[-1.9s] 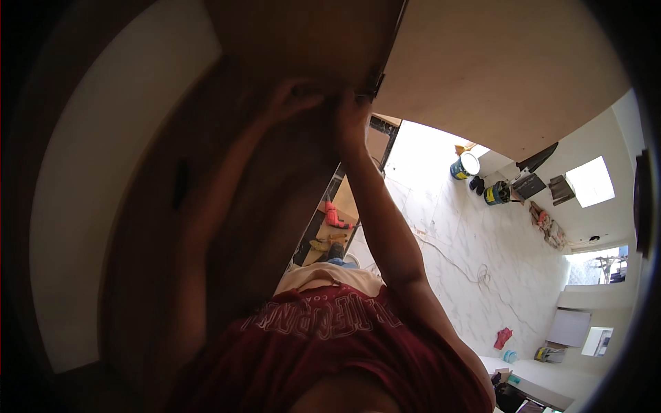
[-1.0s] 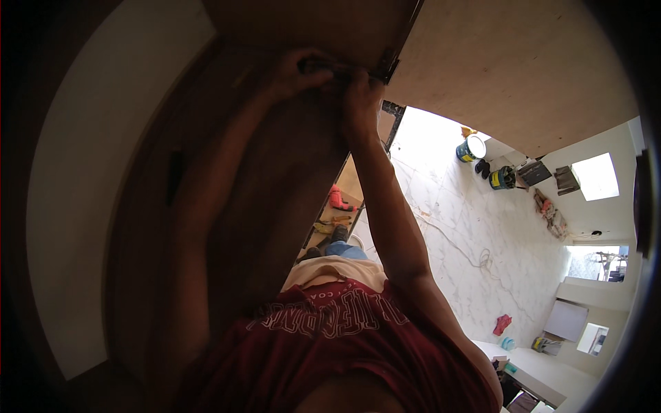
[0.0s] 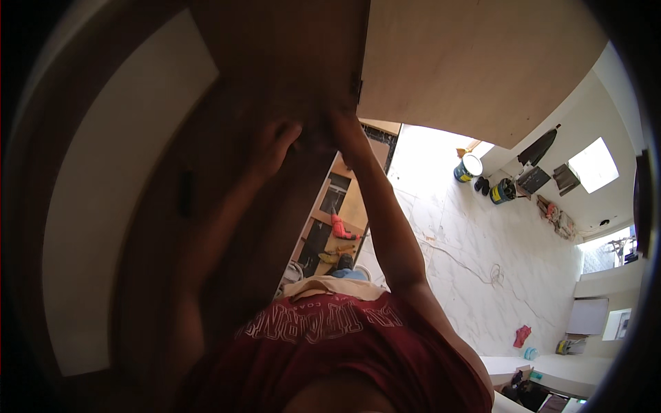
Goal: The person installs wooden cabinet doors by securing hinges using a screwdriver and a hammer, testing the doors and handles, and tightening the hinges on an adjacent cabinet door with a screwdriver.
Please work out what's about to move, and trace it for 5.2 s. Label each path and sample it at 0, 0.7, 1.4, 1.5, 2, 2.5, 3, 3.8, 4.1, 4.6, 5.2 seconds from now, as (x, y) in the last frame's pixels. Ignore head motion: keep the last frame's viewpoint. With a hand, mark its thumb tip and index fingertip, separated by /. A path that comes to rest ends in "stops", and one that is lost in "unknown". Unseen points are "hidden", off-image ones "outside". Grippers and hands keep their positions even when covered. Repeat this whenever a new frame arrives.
dark hand plane: (318, 134) (383, 181) (322, 104) (328, 102) (324, 95) (325, 93) (324, 98) (325, 104) (321, 102) (322, 115) (405, 202)
left hand: (300, 124)/(300, 116) (352, 113)/(357, 105) (314, 110)/(315, 95) (317, 108)/(318, 93) (315, 102)/(320, 88) (317, 100)/(317, 86) (318, 107)/(316, 93) (317, 111)/(315, 97) (315, 107)/(314, 95) (306, 96)/(313, 96) (360, 101)/(356, 94)
right hand: (331, 110)/(320, 119) (402, 166)/(394, 169) (336, 94)/(328, 102) (339, 94)/(332, 102) (338, 87)/(328, 95) (343, 86)/(341, 98) (344, 88)/(339, 102) (342, 92)/(341, 102) (340, 93)/(336, 105) (345, 102)/(341, 111) (427, 194)/(418, 192)

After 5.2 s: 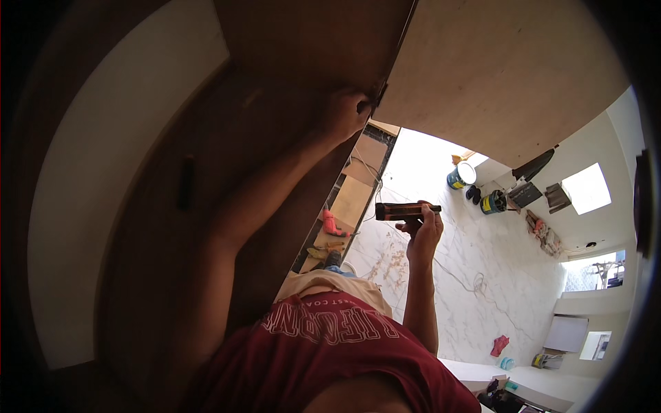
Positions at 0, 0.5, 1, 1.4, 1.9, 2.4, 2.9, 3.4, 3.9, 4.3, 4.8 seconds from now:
dark hand plane: (405, 212) (403, 210) (404, 218) (411, 229) (406, 233) (410, 234) (400, 224) (511, 203) (526, 125) (519, 143) (505, 195)
left hand: (371, 107)/(368, 100) (370, 104)/(361, 96) (351, 103)/(349, 94) (271, 99)/(264, 85) (292, 103)/(291, 90) (357, 126)/(358, 113) (370, 142)/(377, 129) (437, 127)/(460, 103) outside outside (426, 219)/(437, 156)
right hand: (427, 206)/(419, 203) (427, 207)/(418, 203) (425, 212)/(417, 208) (435, 217)/(424, 216) (429, 220)/(420, 219) (433, 217)/(421, 215) (422, 208)/(412, 206) (521, 175)/(518, 175) (543, 101)/(539, 94) (533, 116)/(530, 110) (530, 154)/(518, 165)

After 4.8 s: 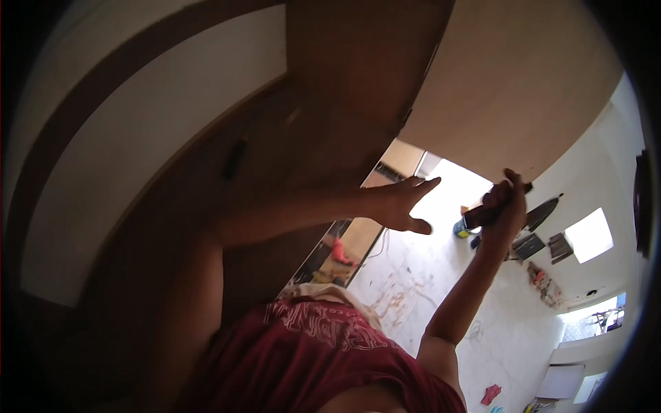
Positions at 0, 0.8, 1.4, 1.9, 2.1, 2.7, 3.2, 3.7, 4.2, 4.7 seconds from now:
dark hand plane: (492, 210) (261, 162) hidden hidden hidden (268, 147) hidden hidden hidden hidden
black claw hammer: hidden hidden hidden (300, 315) (294, 311) (355, 277) (511, 153) hidden hidden hidden
wooden cabinet door with cream handle: (511, 83) (511, 83) (511, 83) (511, 83) (511, 83) (511, 83) (511, 83) (530, 32) (515, 29) (501, 28)
left hand: (423, 227)/(435, 177) (269, 167)/(269, 151) (258, 168)/(258, 157) (257, 174)/(257, 164) (258, 175)/(258, 165) (259, 179)/(263, 169) (448, 85)/(471, 69) (495, 15)/outside (490, 12)/outside (484, 12)/outside
right hand: (513, 174)/(502, 183) (355, 266)/(350, 270) (303, 290)/(304, 293) (300, 308)/(301, 307) (296, 308)/(296, 308) (333, 290)/(335, 282) (497, 167)/(494, 167) unknown

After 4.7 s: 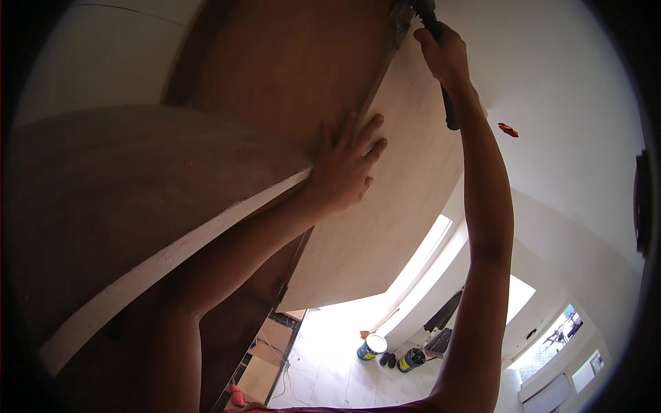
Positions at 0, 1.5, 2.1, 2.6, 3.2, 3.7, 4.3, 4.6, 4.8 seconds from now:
black claw hammer: (434, 36) (440, 31) (444, 37) (484, 341) (415, 259) (272, 355) outside (216, 407) (214, 402)
wooden cabinet door with cream handle: (387, 191) (390, 188) (385, 184) (360, 208) stops
left hand: (371, 178)/(385, 141) (368, 176)/(383, 140) (366, 176)/(381, 139) (285, 274)/(297, 237) (250, 233)/(260, 218) (158, 299)/(160, 280) (136, 335)/(140, 320) outside outside
right hand: (422, 28)/(429, 36) (423, 27)/(430, 34) (433, 33)/(440, 45) (338, 332)/(340, 320) (262, 337)/(263, 317) (252, 382)/(253, 383) outside outside outside

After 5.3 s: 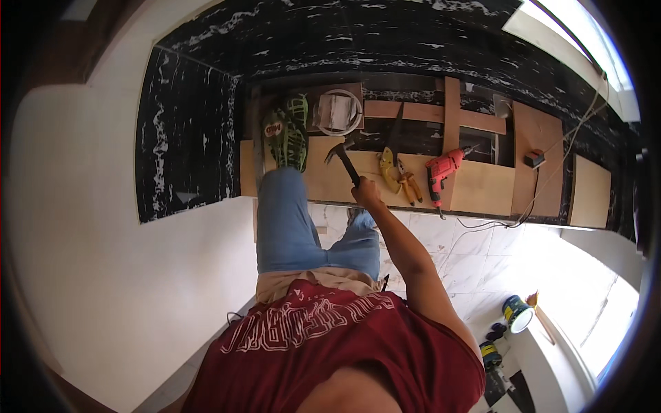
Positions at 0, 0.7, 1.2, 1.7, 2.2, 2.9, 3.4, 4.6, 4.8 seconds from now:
black claw hammer: (349, 167) (311, 195) (305, 202) (318, 206) stops
left hand: (274, 274)/(273, 261) (298, 262)/(298, 253) (264, 268)/(264, 257) (159, 207)/(142, 193) (234, 218)/(241, 216) unknown
right hand: (356, 188)/(359, 183) (356, 174)/(358, 162) (364, 185)/(372, 169) (384, 178)/(390, 162) (428, 163)/(430, 158) unknown

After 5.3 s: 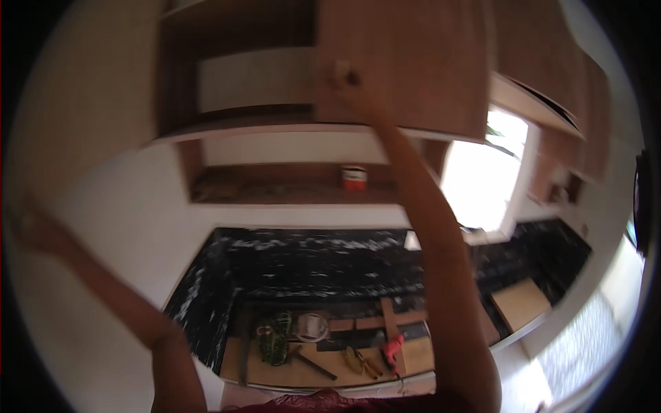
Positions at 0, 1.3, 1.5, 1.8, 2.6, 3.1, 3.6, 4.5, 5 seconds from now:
wooden cabinet door with cream handle: (403, 62) (415, 26) (408, 41) (410, 50) (417, 20) (411, 57) (390, 22) (413, 72) (413, 72)
wooden cabinet door with cream handle: hidden (216, 29) (218, 50) (227, 59) (221, 20) (231, 70) (200, 69) (240, 62) (240, 62)
right hand: (338, 75)/(344, 79) (348, 78)/(349, 89) (345, 77)/(348, 89) (345, 76)/(349, 89) (351, 84)/(354, 89) (350, 80)/(353, 85) (355, 77)/(356, 82) (359, 146)/(355, 118) (364, 153)/(361, 124)

